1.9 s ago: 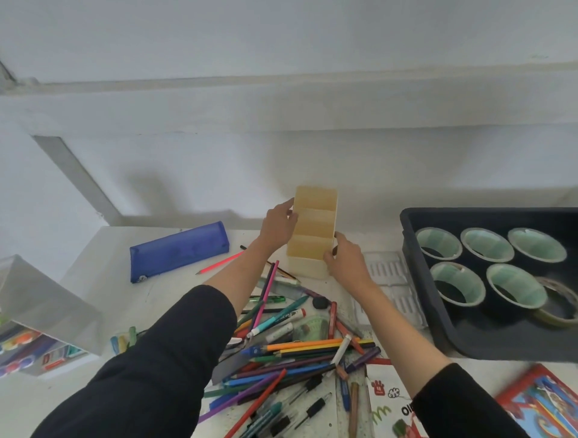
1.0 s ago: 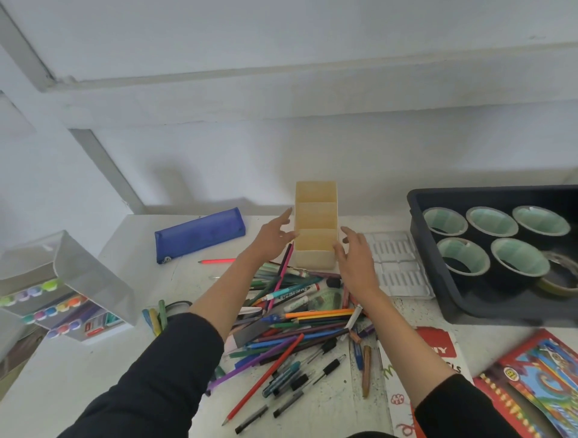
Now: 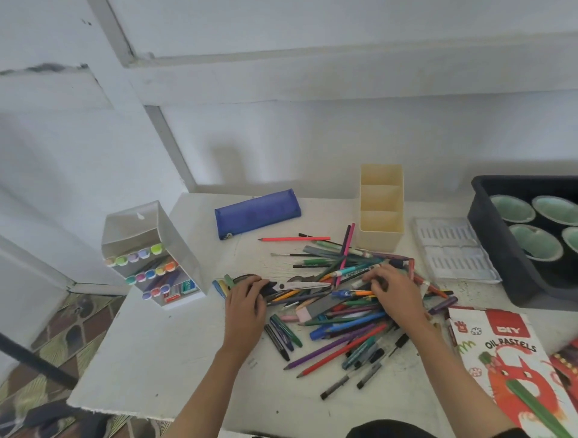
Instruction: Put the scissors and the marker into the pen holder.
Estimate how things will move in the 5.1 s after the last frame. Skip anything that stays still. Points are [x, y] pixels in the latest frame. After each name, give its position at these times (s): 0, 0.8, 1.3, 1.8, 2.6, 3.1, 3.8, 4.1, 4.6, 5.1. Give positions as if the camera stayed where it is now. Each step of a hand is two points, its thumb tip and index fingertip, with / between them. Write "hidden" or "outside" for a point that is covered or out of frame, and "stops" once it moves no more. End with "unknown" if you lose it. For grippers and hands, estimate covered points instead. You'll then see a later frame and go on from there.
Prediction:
large black-handled scissors: [278, 287] [266, 281] [268, 273] [273, 233] [359, 164] [364, 169] stops
small black-handled scissors: hidden hidden [293, 257] [323, 201] [377, 151] [378, 172] stops
thin black paintbrush with pale tip: [300, 255] [300, 255] [300, 255] [300, 255] [300, 255] [300, 255] [300, 255] [300, 255] [290, 257] [286, 233]
thin black paintbrush: hidden hidden hidden hidden hidden hidden [307, 292] [307, 292] [294, 294] [305, 290]
left hand: [260, 296]/[265, 283] [249, 289]/[259, 265] [244, 280]/[258, 260] [253, 239]/[256, 218] [348, 162]/[347, 152] [352, 165]/[349, 142] [261, 254]/[268, 247] [262, 271]/[268, 263] [288, 294]/[288, 292] [288, 291]/[287, 292]
right hand: [373, 280]/[363, 280] [295, 275]/[289, 274] [294, 246]/[287, 238] [329, 185]/[325, 181] [374, 138]/[386, 151] [382, 176]/[375, 176] [320, 250]/[314, 253] [302, 246]/[297, 244] [280, 247]/[282, 248] [271, 230]/[271, 229]

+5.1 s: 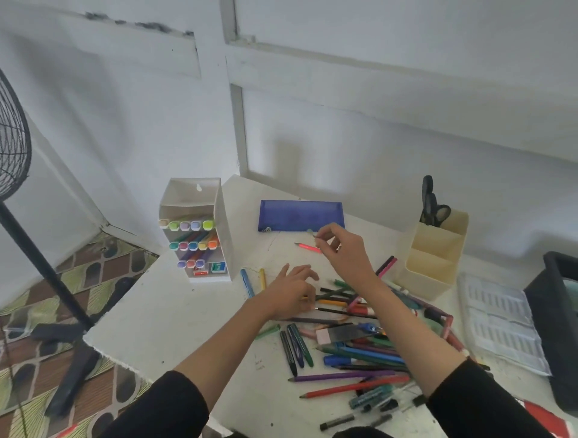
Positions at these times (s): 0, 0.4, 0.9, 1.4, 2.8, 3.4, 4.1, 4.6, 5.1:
thin black paintbrush with pale tip: [330, 247] [352, 250] [477, 201] [467, 201] hidden hidden hidden hidden hidden
thin black paintbrush: [336, 312] [330, 290] [439, 185] [451, 196] [497, 163] [440, 195] hidden hidden hidden
flat gray case with pink end: [340, 333] [340, 333] [340, 333] [340, 333] [340, 333] [340, 333] [340, 332] [325, 302] [313, 291]
white marker with red cap: [376, 311] [376, 311] [376, 311] [376, 311] [376, 311] [376, 311] [376, 311] [368, 309] [374, 291]
white marker with black cap: hidden hidden [389, 326] [389, 326] [389, 326] [389, 326] [389, 326] [389, 326] [366, 330]
left hand: [313, 304]/[311, 304] [304, 255]/[304, 255] [411, 169]/[412, 169] [453, 175]/[455, 159] [493, 117]/[494, 121] [439, 187]/[449, 171] [348, 333]/[342, 318] [317, 304]/[315, 292] [347, 328]/[344, 317]
right hand: [316, 239]/[317, 238] [355, 217]/[351, 212] [508, 164]/[497, 161] [500, 172]/[504, 159] [488, 237]/[481, 228] [455, 259]/[446, 254] [375, 309]/[366, 302] [372, 304]/[369, 300] [377, 293]/[376, 287]

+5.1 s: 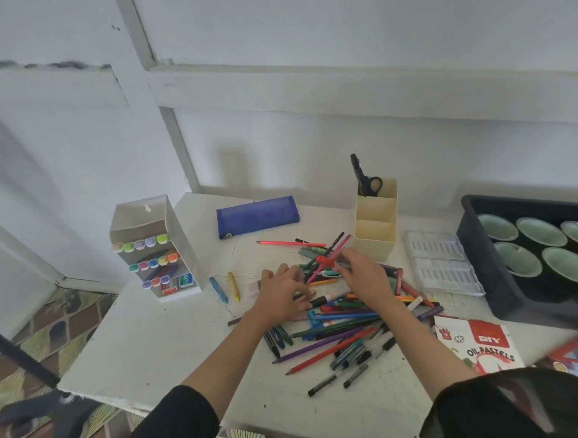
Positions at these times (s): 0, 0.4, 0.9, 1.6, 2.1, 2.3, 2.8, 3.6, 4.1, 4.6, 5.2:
flat gray case with pink end: [256, 287] [256, 287] [256, 287] [256, 287] [256, 287] [256, 287] [256, 287] [256, 287] [256, 287] [256, 287] [267, 283]
white marker with red cap: [332, 265] [347, 251] [377, 205] [364, 206] stops
white marker with black cap: [329, 297] [333, 287] [328, 214] [356, 193] hidden hidden hidden hidden hidden hidden hidden
white marker with blue cap: hidden hidden hidden hidden hidden hidden [318, 322] [312, 319] [296, 282] [325, 216] [374, 195]
black marker with red cap: hidden hidden hidden hidden hidden hidden hidden [339, 299] [326, 255] [377, 222] [380, 202]
left hand: [315, 303]/[312, 295] [313, 290]/[310, 287] [304, 205]/[306, 202] [358, 194]/[356, 187] [314, 231]/[318, 229] [310, 257]/[316, 257] [313, 327]/[310, 321] [305, 323]/[304, 317] [284, 265]/[282, 264] [307, 214]/[305, 208] [371, 191]/[377, 178]
right hand: [334, 265]/[332, 260] [344, 253]/[343, 241] [375, 205]/[381, 195] [362, 210]/[362, 198] [381, 244]/[374, 233] [363, 263]/[355, 260] [346, 294]/[341, 294] [341, 290]/[336, 291] [329, 263]/[326, 247] [382, 211]/[387, 207] [382, 202]/[382, 196]

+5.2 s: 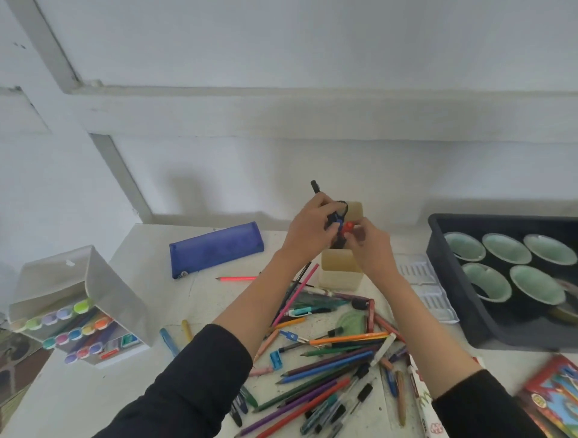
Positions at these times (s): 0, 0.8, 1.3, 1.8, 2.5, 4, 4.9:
flat gray case with pink end: [245, 324] [244, 324] [244, 309] [328, 264] [348, 229] hidden hidden
black marker with red cap: [346, 231] [336, 238] stops
left hand: [335, 222]/[340, 207] [202, 323]/[213, 312] [203, 348]/[200, 328] [220, 314]/[224, 308] [255, 298]/[266, 297] [249, 347]/[259, 325] [293, 405]/[291, 404]
right hand: [347, 232]/[348, 225] [266, 313]/[259, 299] [253, 318]/[253, 302] [324, 283]/[325, 268] [340, 243]/[344, 237] [343, 342]/[337, 338] [343, 401]/[346, 404]

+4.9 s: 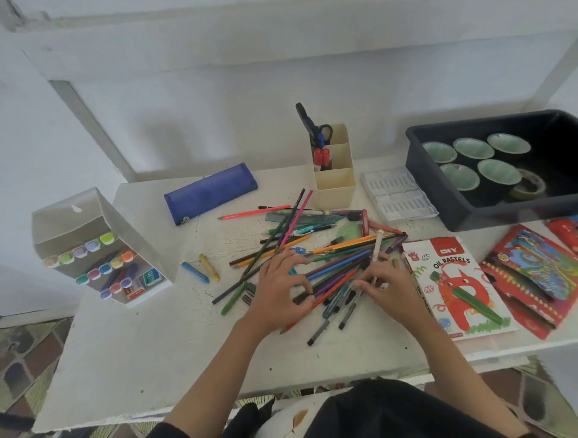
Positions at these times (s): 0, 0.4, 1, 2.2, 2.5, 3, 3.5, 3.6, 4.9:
clear pen with black ends: [320, 331] [320, 324] [293, 295] [321, 172] [316, 184] stops
clear pen with black ends: [352, 307] [351, 313] [362, 287] [332, 167] [326, 177] stops
clear pen with black ends: hidden hidden hidden hidden hidden hidden hidden [308, 290] [319, 234]
clear pen with black ends: hidden hidden hidden hidden hidden hidden hidden [338, 283] [347, 207]
left hand: [313, 295]/[311, 296] [323, 336]/[306, 330] [270, 273]/[272, 286] [319, 158]/[311, 174] [295, 182]/[300, 184] [303, 245]/[315, 247] [309, 296]/[314, 293] [304, 293]/[310, 292] [307, 225]/[313, 224]
right hand: [353, 284]/[357, 285] [351, 318]/[348, 308] [359, 291]/[352, 287] [332, 164]/[328, 162] [343, 177]/[335, 168] [349, 256]/[339, 259] [336, 299]/[323, 293] [337, 299]/[329, 292] [358, 207]/[360, 199]

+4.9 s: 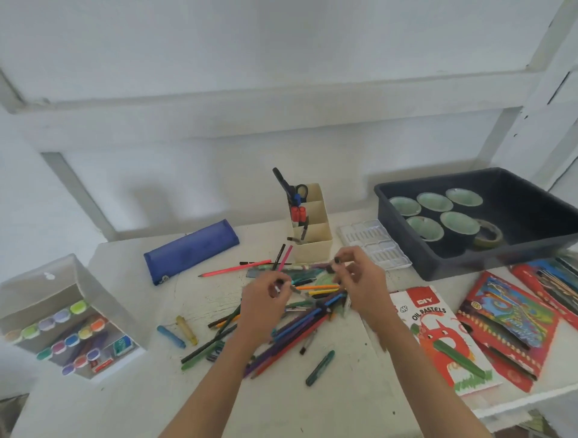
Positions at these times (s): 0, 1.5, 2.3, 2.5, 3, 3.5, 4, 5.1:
clear pen with black ends: [299, 292] [303, 238] [303, 238] [303, 238] hidden hidden hidden hidden
clear pen with black ends: [323, 265] [301, 233] [301, 233] [301, 233] hidden hidden hidden hidden
clear pen with black ends: hidden hidden [267, 305] [261, 294] [277, 245] [300, 233] [289, 233] [296, 238]
clear pen with black ends: [310, 340] [310, 340] [312, 309] [310, 286] [337, 229] [327, 222] [301, 233] [305, 238]
left hand: [287, 283]/[292, 281] [265, 298]/[275, 295] [272, 304]/[269, 306] [258, 287]/[258, 296] [256, 233]/[260, 234] [289, 218]/[292, 217] [289, 220]/[287, 220] [293, 315]/[294, 303]
right hand: [334, 264]/[335, 257] [314, 287]/[311, 284] [303, 319]/[301, 316] [309, 294]/[307, 287] [343, 218]/[346, 212] [328, 214]/[326, 210] [310, 234]/[305, 232] [354, 270]/[353, 252]

